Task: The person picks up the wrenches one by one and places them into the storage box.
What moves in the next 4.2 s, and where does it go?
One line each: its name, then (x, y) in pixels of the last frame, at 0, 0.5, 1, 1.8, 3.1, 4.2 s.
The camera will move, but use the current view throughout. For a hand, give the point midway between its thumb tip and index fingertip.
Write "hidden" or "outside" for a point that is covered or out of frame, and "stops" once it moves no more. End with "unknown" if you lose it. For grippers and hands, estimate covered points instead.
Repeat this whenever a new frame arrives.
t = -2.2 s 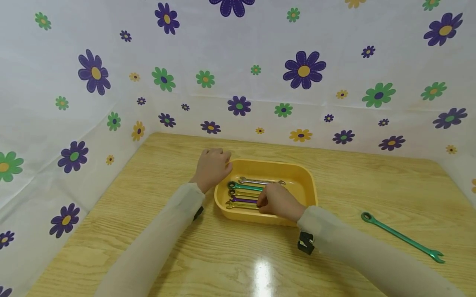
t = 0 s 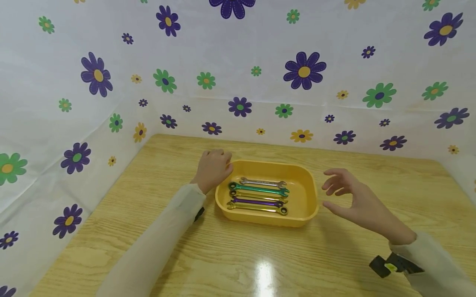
right hand: (311, 186) (355, 194) (375, 204) (377, 220) (384, 232) (387, 233)

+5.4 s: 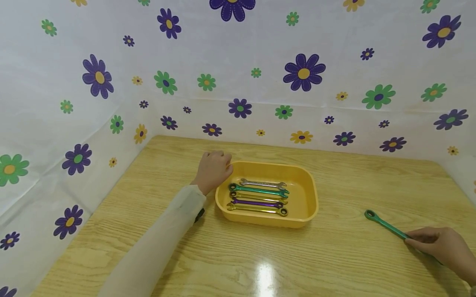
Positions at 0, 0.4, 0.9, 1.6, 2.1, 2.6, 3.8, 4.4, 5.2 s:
large green ratcheting wrench: (405, 237) (405, 236) (405, 231) (403, 211) (387, 192) (360, 181) (293, 177) (271, 189) (261, 202)
right hand: (389, 234) (389, 233) (387, 230) (386, 210) (372, 192) (348, 183) (287, 179) (267, 190) (257, 202)

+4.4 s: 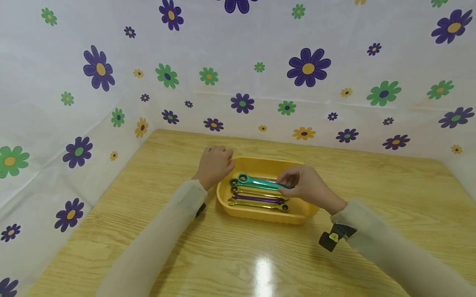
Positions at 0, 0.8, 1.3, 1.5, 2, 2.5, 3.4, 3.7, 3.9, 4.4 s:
large green ratcheting wrench: (274, 186) (263, 199) (260, 205) (260, 207) (260, 209) (261, 210) (261, 210) (261, 210) (261, 210) hidden
right hand: (269, 186) (258, 198) (254, 204) stops

